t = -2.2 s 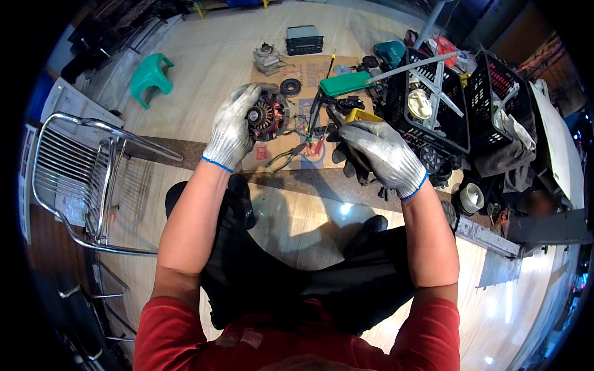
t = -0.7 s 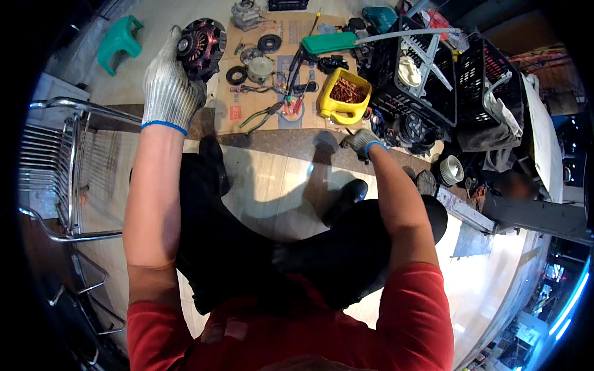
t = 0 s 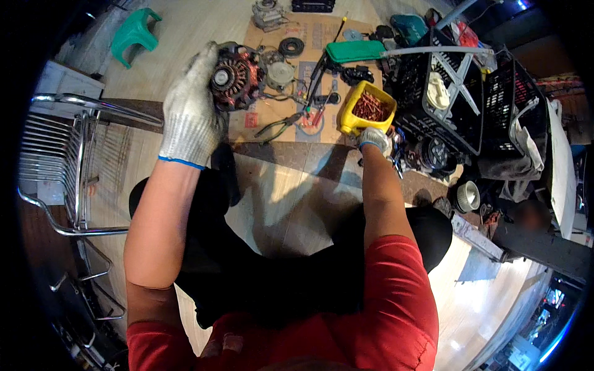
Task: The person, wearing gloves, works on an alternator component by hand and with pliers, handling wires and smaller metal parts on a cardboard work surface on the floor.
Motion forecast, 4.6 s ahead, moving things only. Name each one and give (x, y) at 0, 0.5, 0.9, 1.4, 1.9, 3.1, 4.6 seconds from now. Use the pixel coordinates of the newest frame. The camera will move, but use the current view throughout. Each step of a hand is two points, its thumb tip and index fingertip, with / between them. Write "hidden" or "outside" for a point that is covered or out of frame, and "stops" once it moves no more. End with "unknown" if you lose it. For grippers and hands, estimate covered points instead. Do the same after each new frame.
round alternator component with copper windings: (234, 77) (271, 73) (332, 95) (316, 99) (275, 46) (289, 63) (290, 93)
left hand: (209, 47)/(228, 45) (237, 35)/(271, 36) (326, 65)/(337, 50) (329, 82)/(331, 65) (266, 24)/(268, 21) (275, 41)/(286, 35) (295, 70)/(294, 65)
right hand: (371, 130)/(374, 134) (389, 64)/(372, 68) (341, 139)/(337, 140) (401, 96)/(399, 91) (364, 130)/(364, 122) (336, 135)/(330, 121) (360, 116)/(357, 110)

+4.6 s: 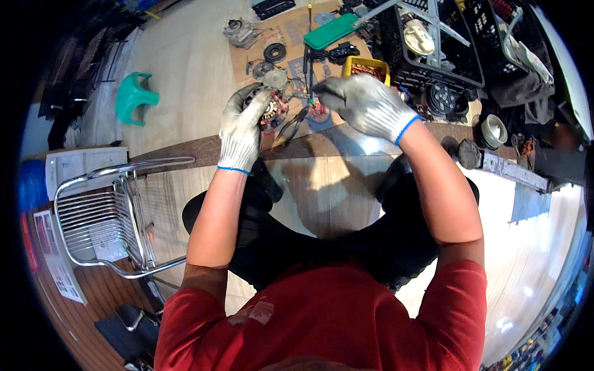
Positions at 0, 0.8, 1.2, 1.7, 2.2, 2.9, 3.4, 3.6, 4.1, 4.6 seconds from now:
round alternator component with copper windings: (267, 109) (234, 98) (266, 106) (256, 97) (194, 92) (186, 100) (238, 102) (267, 108) (272, 119) (248, 98)
left hand: (260, 93)/(261, 86) (209, 93)/(220, 76) (251, 94)/(259, 77) (235, 89)/(243, 77) (170, 89)/(184, 78) (162, 96)/(173, 87) (213, 96)/(226, 80) (242, 97)/(258, 78) (264, 105)/(273, 91) (237, 83)/(237, 77)
right hand: (325, 104)/(324, 98) (344, 101)/(344, 73) (287, 120)/(281, 123) (295, 109)/(290, 104) (305, 112)/(304, 108) (363, 113)/(364, 111) (314, 101)/(322, 73) (278, 127)/(278, 115) (312, 104)/(310, 98) (308, 131)/(309, 121)

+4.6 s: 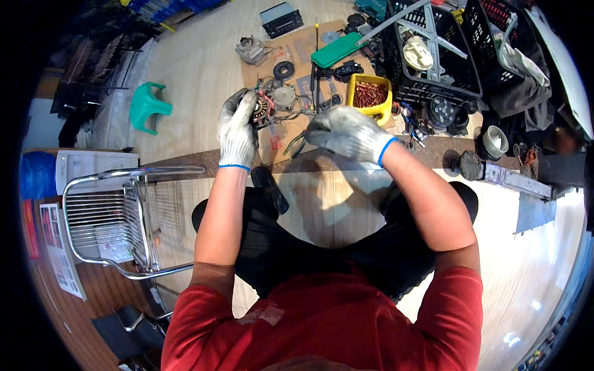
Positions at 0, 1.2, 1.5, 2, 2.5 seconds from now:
round alternator component with copper windings: (259, 109) (258, 105) (220, 99) (228, 105) (270, 114)
left hand: (249, 95)/(250, 90) (238, 94)/(252, 86) (196, 92)/(212, 84) (205, 97)/(221, 87) (249, 101)/(267, 89)
right hand: (313, 140)/(314, 132) (299, 139)/(293, 128) (307, 140)/(298, 132) (301, 147)/(306, 111) (290, 130)/(284, 125)

